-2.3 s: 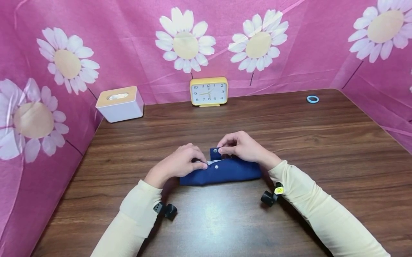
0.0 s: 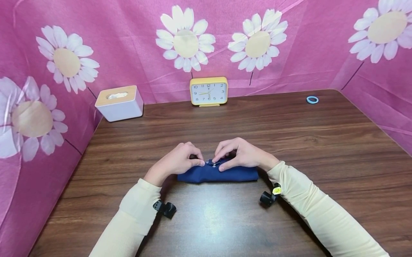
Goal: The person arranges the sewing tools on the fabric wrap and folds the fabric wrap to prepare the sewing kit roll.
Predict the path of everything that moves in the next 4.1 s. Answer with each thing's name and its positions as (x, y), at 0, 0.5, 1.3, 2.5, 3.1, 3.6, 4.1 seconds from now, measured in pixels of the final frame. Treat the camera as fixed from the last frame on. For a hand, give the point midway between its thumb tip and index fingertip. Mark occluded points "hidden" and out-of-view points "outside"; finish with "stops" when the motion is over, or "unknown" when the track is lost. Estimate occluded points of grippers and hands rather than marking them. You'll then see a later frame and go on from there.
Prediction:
left hand: (207, 165) (208, 164) (215, 165) (216, 166) (214, 163) (216, 157) (217, 160)
right hand: (220, 167) (220, 163) (218, 153) (219, 146) (219, 148) (218, 156) (219, 158)

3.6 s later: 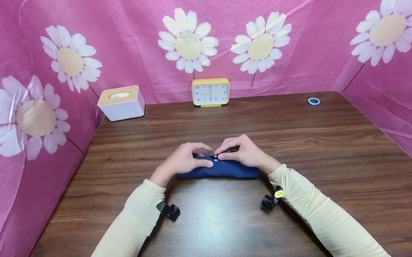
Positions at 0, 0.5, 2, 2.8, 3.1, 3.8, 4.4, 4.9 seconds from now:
right hand: (220, 157) (221, 160) (220, 167) (219, 163) (217, 162) (218, 165) stops

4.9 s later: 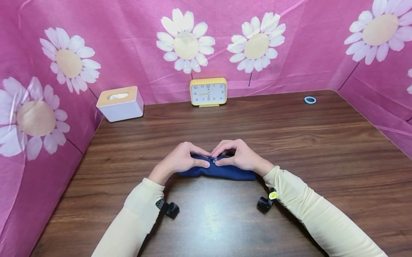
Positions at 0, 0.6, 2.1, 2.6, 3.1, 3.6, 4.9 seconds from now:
left hand: (215, 161) (215, 161) (215, 159) (215, 159) (213, 158) (217, 157) (213, 153)
right hand: (218, 162) (217, 160) (219, 161) (218, 160) (215, 156) (215, 154) (212, 152)

